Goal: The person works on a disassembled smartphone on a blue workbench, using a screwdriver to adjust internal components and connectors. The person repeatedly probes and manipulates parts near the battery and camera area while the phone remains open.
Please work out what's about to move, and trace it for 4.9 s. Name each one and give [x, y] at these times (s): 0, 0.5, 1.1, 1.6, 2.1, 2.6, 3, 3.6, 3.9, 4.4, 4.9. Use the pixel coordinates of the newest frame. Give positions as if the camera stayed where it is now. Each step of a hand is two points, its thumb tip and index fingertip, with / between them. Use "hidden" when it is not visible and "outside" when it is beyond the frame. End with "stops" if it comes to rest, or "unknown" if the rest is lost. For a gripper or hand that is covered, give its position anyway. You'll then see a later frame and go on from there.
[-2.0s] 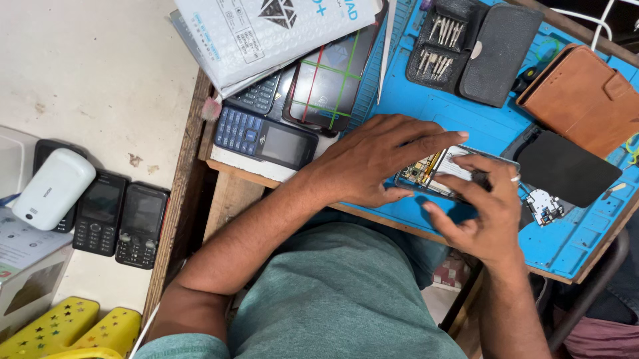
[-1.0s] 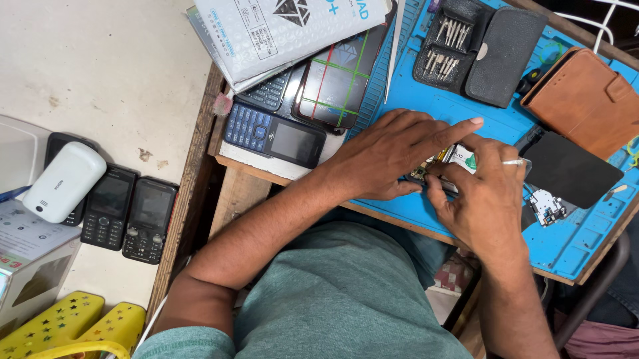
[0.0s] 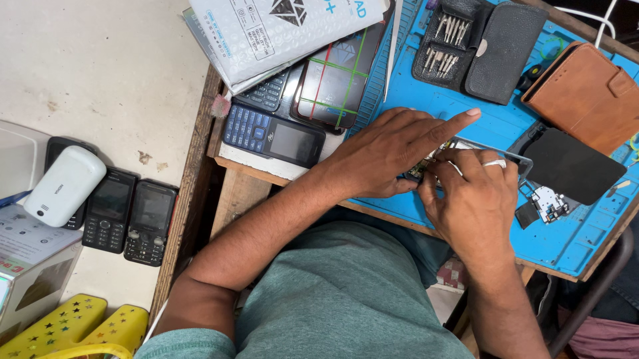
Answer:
open smartphone with exposed battery: [459, 162] [460, 172] [459, 170] [461, 170] [480, 177] [485, 179] [484, 181] [479, 176] stops
black and silver motherboard cover plate: [545, 205] [545, 205] [545, 205] [545, 205] [545, 205] [553, 221] [626, 256] [451, 187] [464, 191] [499, 200] [483, 181]
thin phone housing frame: [467, 166] [462, 174] [462, 171] [465, 171] [485, 178] [490, 180] [489, 183] [486, 178] [487, 178] [488, 181] [484, 184]
left hand: [420, 190]/[472, 116] [419, 200]/[472, 115] [415, 196]/[474, 118] [421, 193]/[476, 114] [421, 194]/[476, 116] [424, 195]/[480, 116] [427, 200]/[482, 120] [417, 199]/[485, 125] [422, 206]/[481, 125] [425, 209]/[482, 126] [419, 210]/[477, 128]
right hand: [424, 177]/[434, 171] [453, 211]/[481, 189] [440, 200]/[438, 182] [429, 204]/[439, 186] [543, 230]/[577, 223] [561, 233]/[579, 237] outside [436, 203]/[441, 213] [453, 206]/[462, 220] [486, 217]/[492, 228] [459, 193]/[467, 198]

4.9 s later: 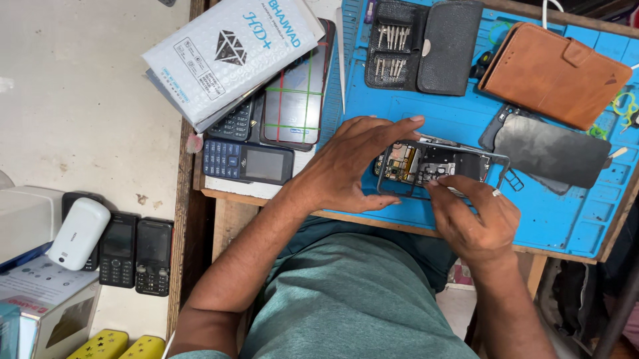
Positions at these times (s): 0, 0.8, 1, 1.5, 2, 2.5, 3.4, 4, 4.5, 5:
black and silver motherboard cover plate: [446, 169] [422, 161] [419, 161] [406, 162] [405, 162] [401, 163] [402, 149] [403, 151] [405, 158] [403, 159]
thin phone housing frame: [441, 172] [437, 169] [436, 169] [434, 169] [435, 169] [431, 175] stops
left hand: [392, 208]/[416, 120] [394, 207]/[411, 118] [395, 208]/[411, 118] [393, 206]/[412, 117] [395, 207]/[412, 118] [390, 213]/[413, 126] [384, 213]/[416, 135] [388, 212]/[417, 130] [392, 210]/[417, 124] [392, 210]/[412, 117]
right hand: [432, 184]/[437, 188] [418, 187]/[423, 184] [426, 188]/[431, 182] [420, 195]/[419, 186] [459, 190]/[444, 184] [449, 149]/[445, 125] [429, 147]/[421, 123] [427, 136]/[421, 131] [423, 133]/[419, 135] [419, 133]/[416, 127]

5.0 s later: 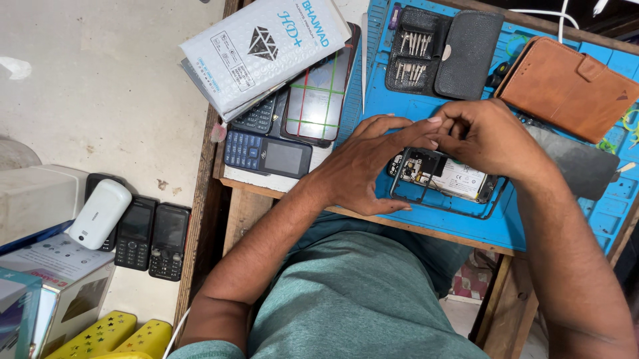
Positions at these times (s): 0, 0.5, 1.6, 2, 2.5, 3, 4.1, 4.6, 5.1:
open smartphone with exposed battery: [444, 174] [446, 169] [447, 169] [450, 177] [451, 176] [453, 177] [467, 155] [462, 149] [463, 163]
black and silver motherboard cover plate: [419, 163] [417, 161] [422, 158] [422, 169] [420, 169] [421, 168] [437, 140] [431, 137] [432, 146]
thin phone housing frame: [447, 182] [446, 168] [444, 169] [447, 177] [448, 176] [450, 177] [463, 154] [458, 149] [458, 163]
left hand: [405, 213]/[433, 120] [407, 199]/[429, 111] [406, 175]/[423, 117] [408, 155]/[416, 119] [403, 152]/[405, 129] [404, 146]/[398, 121] [437, 136]/[459, 88] [429, 133]/[445, 90] [426, 140]/[445, 103]
right hand: [434, 138]/[431, 132] [472, 173]/[487, 150] [466, 205]/[497, 159] [469, 210]/[508, 161] [515, 175]/[516, 161] [517, 171]/[514, 169] [506, 187]/[478, 198] [509, 193]/[480, 205] [521, 192]/[502, 198]

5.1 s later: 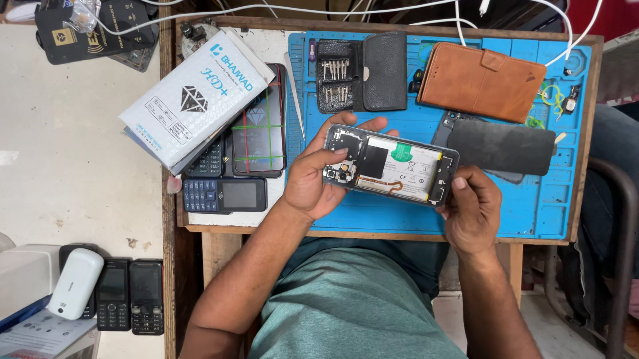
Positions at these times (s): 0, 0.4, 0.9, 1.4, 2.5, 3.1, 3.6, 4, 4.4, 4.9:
open smartphone with exposed battery: [390, 165] [382, 165] [391, 173] [390, 181] [398, 181] [399, 179] [402, 178] [399, 179] [401, 181] [396, 183]
black and silver motherboard cover plate: [350, 157] [343, 157] [369, 165] hidden hidden hidden hidden hidden hidden hidden
thin phone housing frame: [390, 165] [382, 165] [391, 176] [390, 181] [398, 181] [399, 179] [402, 178] [399, 179] [401, 181] [396, 183]
left hand: [346, 153]/[355, 118] [339, 153]/[350, 119] [352, 152]/[366, 141] [385, 189]/[388, 171] [376, 179]/[375, 170] [364, 176]/[362, 167] [364, 172]/[364, 163] [371, 180]/[376, 166] [361, 176]/[374, 169] [377, 181]/[384, 176]
right hand: [461, 177]/[447, 187] [445, 176]/[445, 177] [410, 187]/[420, 183] [415, 185]/[421, 180] [434, 187]/[441, 182] [455, 190]/[460, 185] [452, 187]/[460, 181] [427, 183]/[435, 176] [428, 186]/[437, 180] [400, 187]/[406, 184]

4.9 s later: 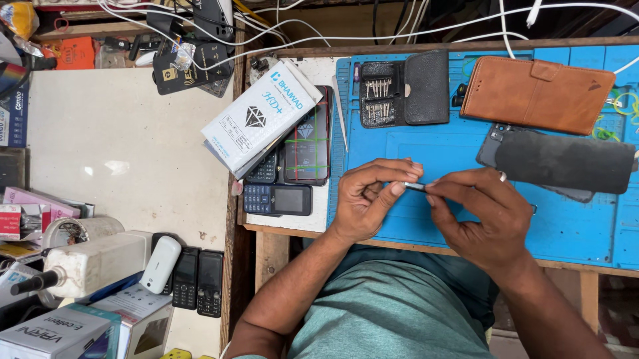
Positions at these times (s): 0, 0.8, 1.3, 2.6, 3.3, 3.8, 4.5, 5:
open smartphone with exposed battery: [423, 187] [427, 187] [429, 184] [450, 180] [454, 185] [453, 185] [470, 184] [431, 192]
thin phone housing frame: [423, 187] [427, 187] [429, 184] [450, 174] [454, 184] [453, 185] [470, 178] [430, 190]
left hand: [404, 185]/[412, 181] [404, 184]/[412, 177] [390, 176]/[400, 170] [407, 191]/[415, 174] [417, 197]/[423, 185] [419, 197]/[423, 187] [430, 203]/[434, 178] [392, 198]/[394, 185]
right hand: [428, 192]/[433, 189] [435, 190]/[442, 188] [447, 192]/[458, 180] [471, 196]/[468, 183] [487, 180]/[485, 168] [482, 182]/[484, 174] [539, 176]/[535, 165] [467, 199]/[474, 186]

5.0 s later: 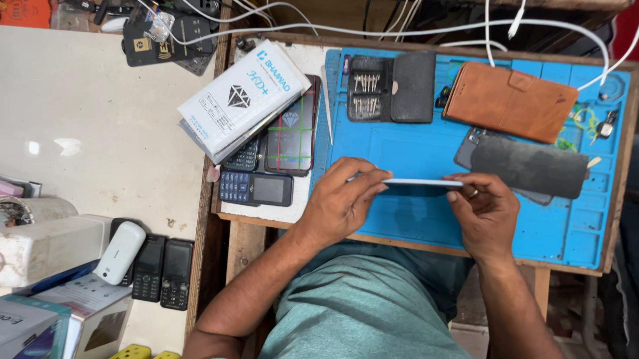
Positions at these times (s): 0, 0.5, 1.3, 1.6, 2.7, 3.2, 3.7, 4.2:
open smartphone with exposed battery: [419, 184] [413, 179] [408, 182] [418, 183] [414, 182] [385, 177] [374, 174] [394, 178]
thin phone housing frame: [419, 182] [413, 178] [408, 181] [418, 183] [413, 178] [384, 175] [374, 172] [392, 171]
left hand: [383, 188]/[387, 175] [385, 181]/[390, 171] [386, 185]/[392, 174] [387, 183]/[393, 173] [367, 176]/[367, 160] [367, 174]/[367, 170] [362, 177]/[364, 166] [354, 172]/[363, 160]
right hand: [451, 193]/[459, 181] [427, 182]/[430, 174] [418, 187]/[422, 180] [457, 186]/[461, 182] [457, 192]/[463, 185] [401, 179]/[398, 175] [389, 175]/[390, 169] [421, 174]/[426, 171]

